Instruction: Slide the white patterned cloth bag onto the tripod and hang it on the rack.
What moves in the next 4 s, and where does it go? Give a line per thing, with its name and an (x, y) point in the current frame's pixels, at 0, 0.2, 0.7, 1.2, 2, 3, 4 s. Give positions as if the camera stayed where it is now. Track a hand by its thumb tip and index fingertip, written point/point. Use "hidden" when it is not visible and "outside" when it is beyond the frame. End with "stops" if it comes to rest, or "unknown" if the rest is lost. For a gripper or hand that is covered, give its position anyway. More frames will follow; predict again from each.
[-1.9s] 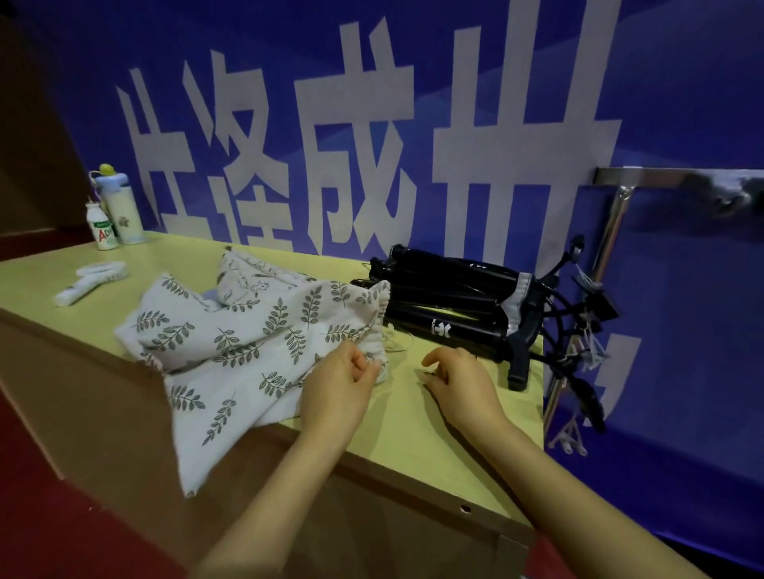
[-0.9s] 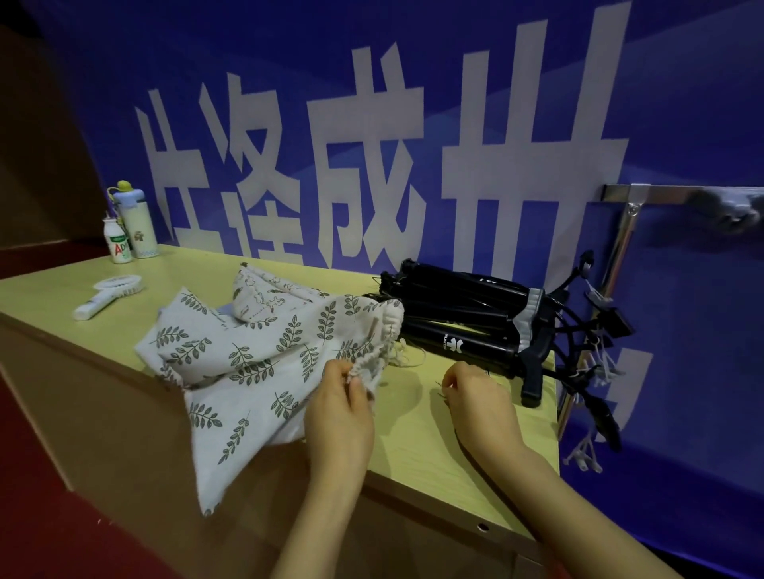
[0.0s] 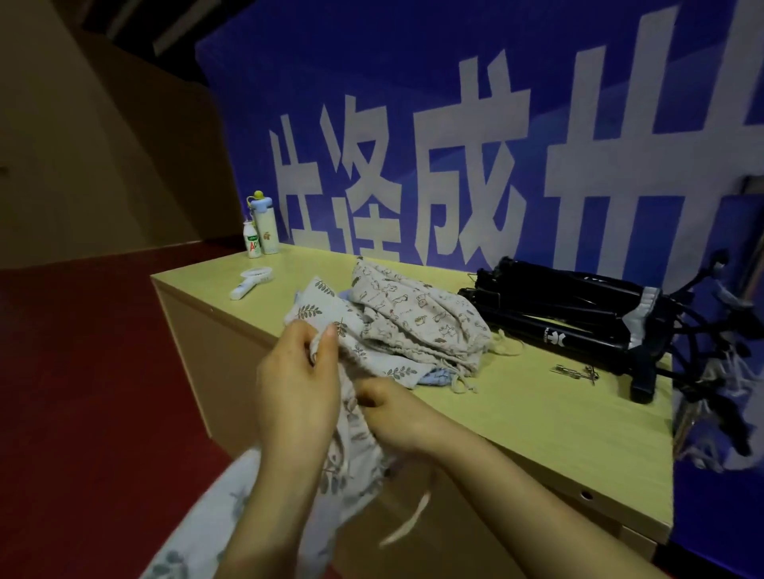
white leaf-patterned drawstring bag: (334, 478) (383, 472) (434, 432) (454, 417) (426, 429) (319, 439) (394, 470)
black tripod-like pump: (561, 340) (561, 340) (561, 340) (549, 331) (561, 293) (469, 345) (479, 367)
left hand: (326, 318)/(321, 357) (350, 354)/(347, 380) (425, 308)/(423, 334) (455, 293)/(454, 315) (414, 302)/(415, 326) (327, 301)/(330, 324) (429, 341)/(427, 373)
right hand: (348, 405)/(337, 420) (389, 404)/(391, 415) (474, 327)/(472, 350) (554, 332)/(567, 325) (579, 306)/(593, 288) (513, 358)/(503, 322) (472, 361)/(460, 355)

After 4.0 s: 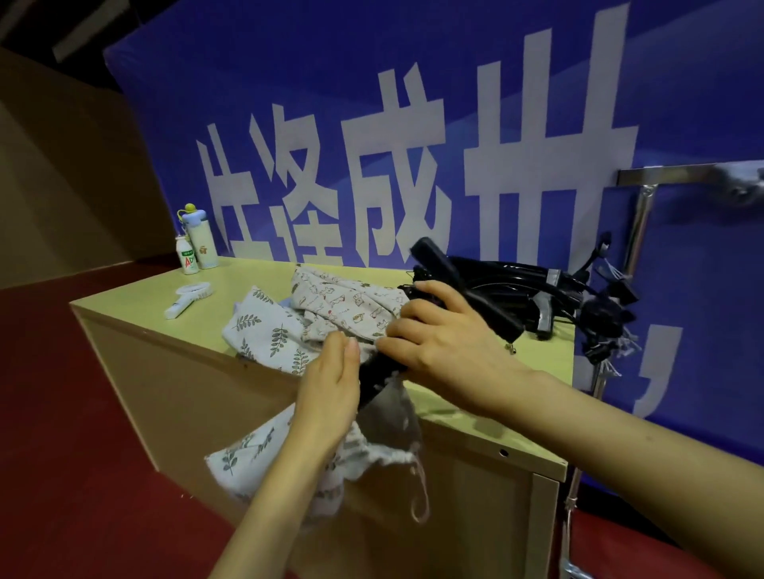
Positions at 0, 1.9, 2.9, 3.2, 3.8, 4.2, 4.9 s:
white leaf-patterned drawstring bag: (334, 460) (715, 476) (692, 378) (695, 363) (686, 351) (672, 356) (704, 359)
black tripod-like pump: (400, 352) (708, 358) (688, 323) (699, 316) (731, 310) (722, 312) (732, 352)
left hand: (355, 334)/(354, 364) (671, 307)/(684, 339) (707, 261)/(702, 278) (691, 257)/(691, 277) (683, 234)/(688, 258) (670, 236)/(677, 261) (676, 287)/(691, 317)
right hand: (395, 348)/(384, 344) (762, 333)/outside (739, 259)/(744, 253) (753, 225)/(759, 225) (763, 170)/(749, 165) outside/(758, 176) (746, 230)/(737, 233)

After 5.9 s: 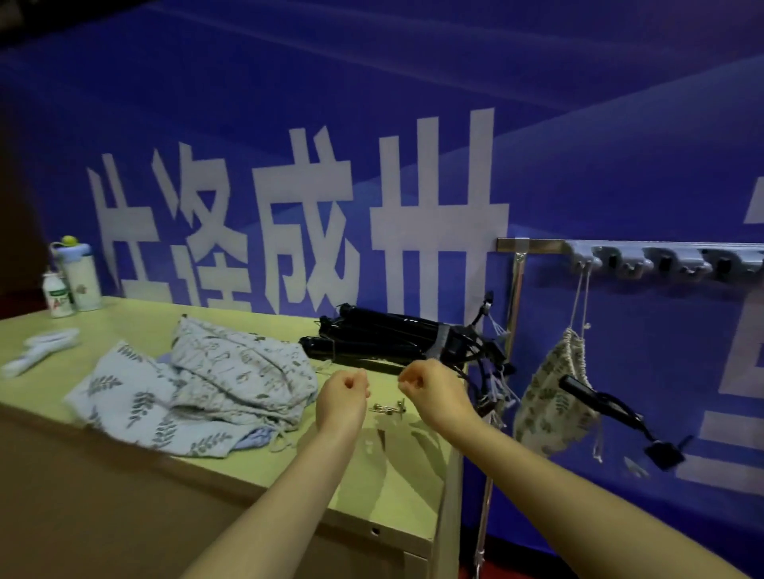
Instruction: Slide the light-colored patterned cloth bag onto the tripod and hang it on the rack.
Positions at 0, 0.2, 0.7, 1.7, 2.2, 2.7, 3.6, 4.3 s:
cream cartoon-patterned drawstring bag: (245, 372) (245, 372) (245, 373) (271, 368) (240, 317) (187, 488) (232, 484) (282, 446)
left hand: (359, 367)/(369, 385) (331, 378)/(322, 392) (308, 399)/(291, 384) (237, 322)/(243, 328) (143, 265)/(155, 277) (91, 292)/(90, 312) (191, 341)/(187, 347) (264, 318)/(261, 325)
right hand: (399, 378)/(397, 374) (389, 397)/(387, 383) (372, 399)/(370, 395) (287, 351)/(282, 352) (184, 345)/(171, 341) (135, 415)/(120, 441) (219, 419)/(223, 429) (369, 350)/(377, 338)

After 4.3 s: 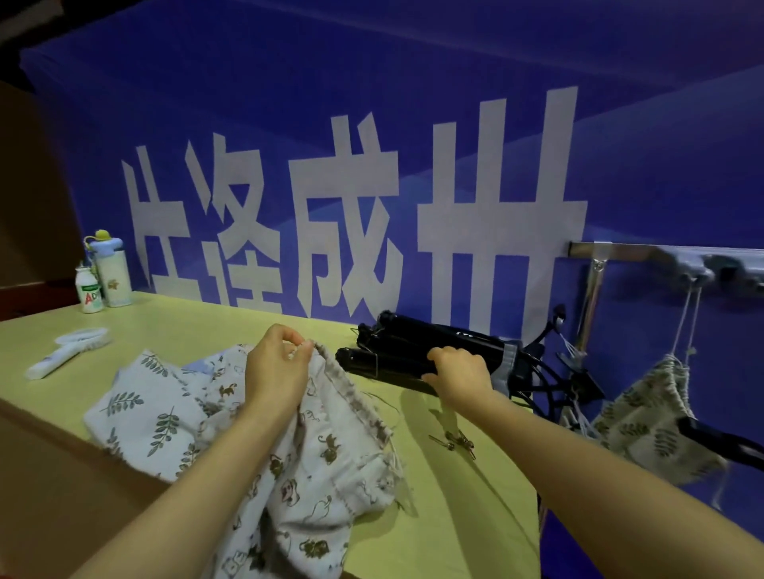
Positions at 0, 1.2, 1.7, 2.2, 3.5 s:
cream cartoon-patterned drawstring bag: (316, 472) (305, 476) (231, 510) (166, 525) (227, 555)
black tripod-like pump: (418, 370) (410, 347) (353, 347) (344, 360) (296, 318)
left hand: (306, 334)/(303, 341) (277, 343)/(272, 351) (181, 368)/(179, 369) (133, 335)/(130, 345) (298, 379)/(282, 342)
right hand: (421, 370)/(429, 356) (419, 351)/(431, 328) (390, 361)/(392, 324) (389, 379)/(385, 333) (307, 397)/(308, 364)

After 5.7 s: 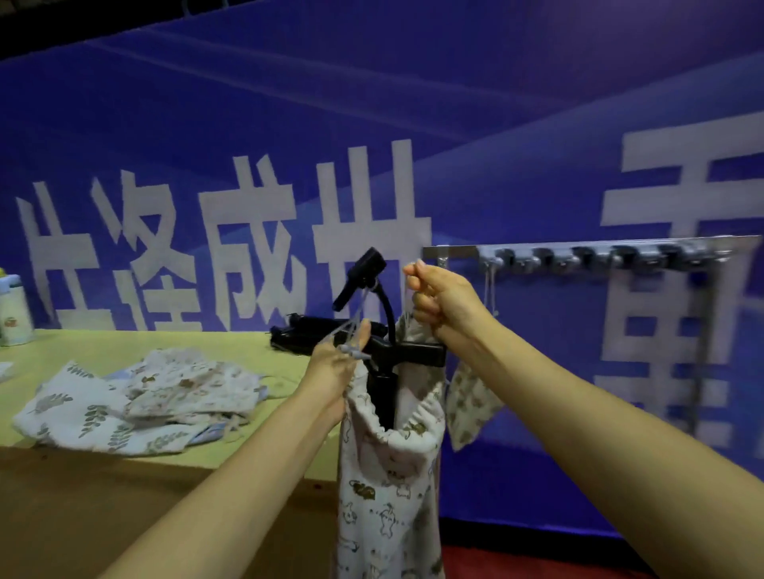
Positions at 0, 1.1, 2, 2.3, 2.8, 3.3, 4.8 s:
cream cartoon-patterned drawstring bag: (392, 484) (538, 359) (530, 355) (533, 343) (530, 347) (529, 350) (473, 356)
black tripod-like pump: (388, 364) (539, 332) (528, 346) (526, 335) (526, 343) (513, 365) (513, 365)
left hand: (357, 356)/(360, 343) (523, 288)/(518, 313) (524, 307)/(506, 322) (521, 297)/(502, 313) (522, 301)/(505, 321) (509, 305)/(504, 326) (283, 392)/(277, 398)
right hand: (416, 262)/(404, 272) (532, 248)/(529, 261) (530, 268)/(527, 280) (528, 254)/(525, 266) (528, 264)/(526, 277) (516, 290)/(514, 295) (328, 391)/(329, 387)

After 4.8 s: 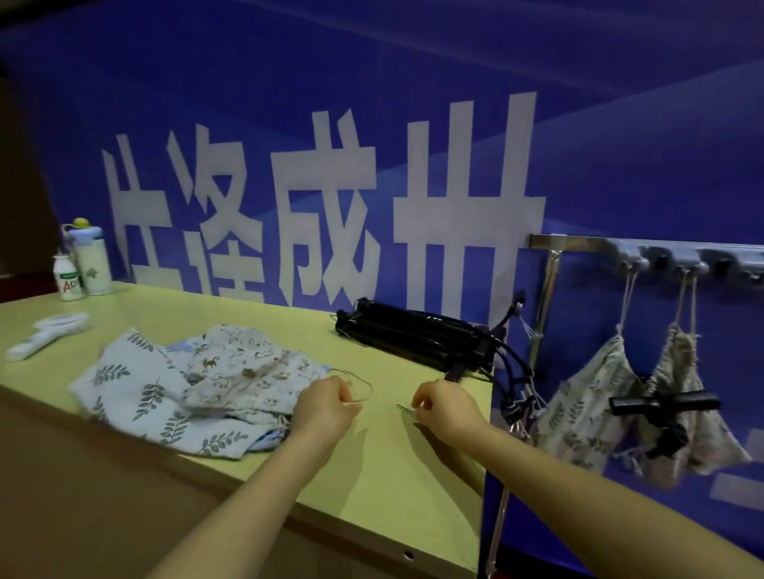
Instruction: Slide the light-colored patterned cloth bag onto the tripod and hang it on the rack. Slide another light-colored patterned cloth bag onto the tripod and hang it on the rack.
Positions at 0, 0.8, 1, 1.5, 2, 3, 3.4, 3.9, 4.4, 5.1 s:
cream animal-patterned drawstring bag: (251, 376) (243, 369) (227, 366) (287, 351) (312, 354) (135, 406) outside (159, 550) (235, 531) (327, 407)
left hand: (359, 400)/(352, 406) (293, 378)/(291, 400) (263, 347)/(271, 365) (288, 306)/(316, 322) (317, 342)/(307, 365) (9, 158)/(43, 217) (12, 301)/outside (147, 349)/(115, 398) (260, 328)/(233, 358) (316, 319)/(301, 334)
right hand: (412, 405)/(412, 399) (403, 382)/(401, 383) (379, 357)/(374, 366) (316, 337)/(309, 350) (348, 331)/(337, 346) (227, 231)/(208, 249) (6, 241)/outside (224, 416)/(228, 394) (254, 429)/(267, 438) (409, 343)/(415, 330)

